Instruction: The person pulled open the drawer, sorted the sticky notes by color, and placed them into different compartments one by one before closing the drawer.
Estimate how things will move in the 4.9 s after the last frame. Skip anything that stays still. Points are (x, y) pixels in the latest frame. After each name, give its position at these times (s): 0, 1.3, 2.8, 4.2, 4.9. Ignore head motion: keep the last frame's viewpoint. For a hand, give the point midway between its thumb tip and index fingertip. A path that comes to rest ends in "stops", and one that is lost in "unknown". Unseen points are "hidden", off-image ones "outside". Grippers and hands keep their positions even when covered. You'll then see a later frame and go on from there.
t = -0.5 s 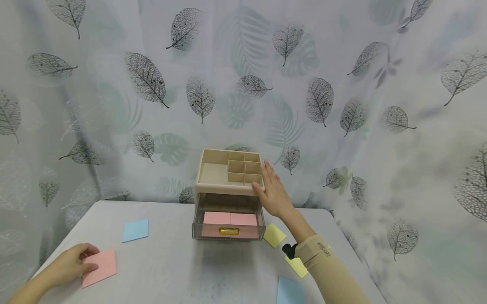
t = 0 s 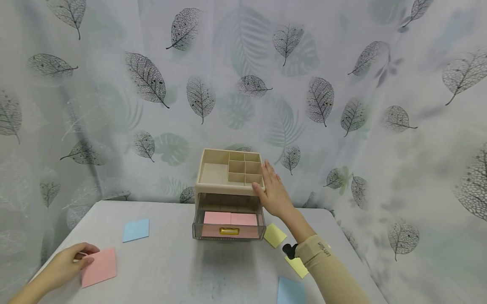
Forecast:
pink sticky note pad: (99, 267) (118, 244) (188, 191) (237, 209) (235, 217)
left hand: (99, 253) (112, 234) (179, 183) (237, 203) (237, 211)

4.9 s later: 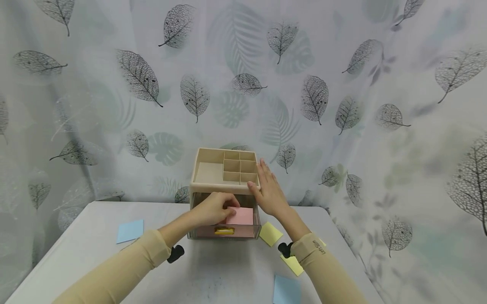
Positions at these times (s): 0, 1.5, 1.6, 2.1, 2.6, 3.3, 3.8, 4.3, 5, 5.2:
clear drawer with gold handle: (224, 226) (224, 226) (224, 226) (224, 226) (224, 226) (225, 224) (224, 224) (224, 221) (224, 214) (224, 213)
left hand: (240, 211) (239, 214) (238, 213) (235, 205) (230, 223) (229, 233) (228, 233) (229, 228) (229, 220) (229, 218)

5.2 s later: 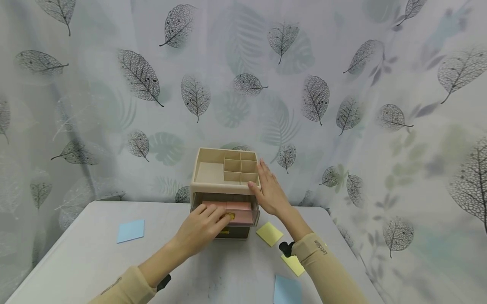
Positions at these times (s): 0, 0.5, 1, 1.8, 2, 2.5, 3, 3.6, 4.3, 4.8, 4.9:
clear drawer with gold handle: (224, 213) (224, 208) (224, 203) stops
left hand: (230, 218) (229, 212) (229, 206) (229, 201) (229, 204) (226, 218) (227, 218) (227, 218) (227, 218) (228, 221) (228, 222)

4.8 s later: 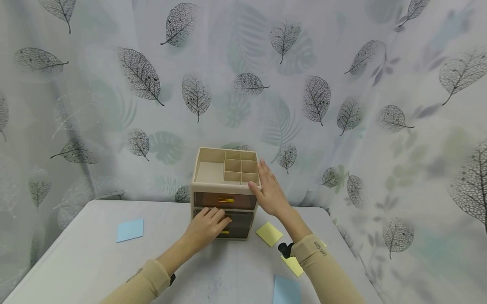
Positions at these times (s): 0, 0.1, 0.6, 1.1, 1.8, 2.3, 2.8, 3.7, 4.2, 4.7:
clear drawer with gold handle: (224, 220) (224, 220) (224, 224) (223, 229) (223, 236) (222, 240) stops
left hand: (228, 221) (229, 222) (229, 227) (228, 233) (228, 243) (227, 249) (226, 257) (218, 245) (191, 221) (161, 206)

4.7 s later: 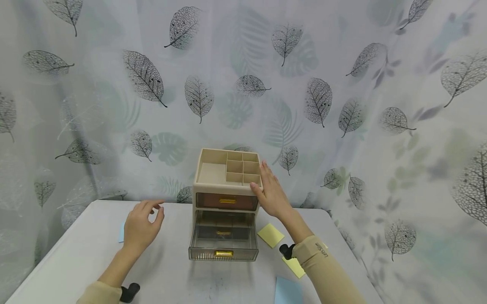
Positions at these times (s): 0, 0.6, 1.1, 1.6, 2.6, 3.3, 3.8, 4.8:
blue sticky note pad: (123, 232) (123, 232) (123, 232) (134, 229) (133, 228) (132, 232) (137, 231) (161, 221)
left hand: (163, 206) (140, 207) (128, 218) (129, 226) (129, 226) (124, 222) (129, 219) (148, 213)

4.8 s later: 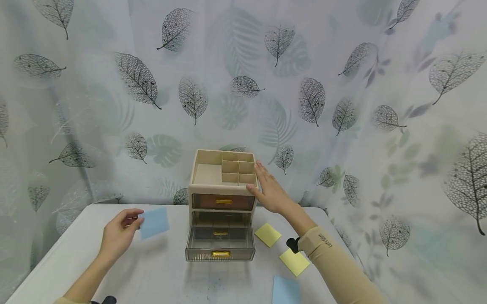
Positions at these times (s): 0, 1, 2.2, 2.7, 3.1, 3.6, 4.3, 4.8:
blue sticky note pad: (154, 222) (188, 221) (230, 234) (237, 237) (236, 239) stops
left hand: (144, 216) (178, 213) (224, 224) (232, 230) (232, 231) (233, 236) (232, 236) (232, 222)
right hand: (253, 174) (253, 174) (253, 174) (253, 173) (253, 174) (253, 174) (254, 173) (262, 179)

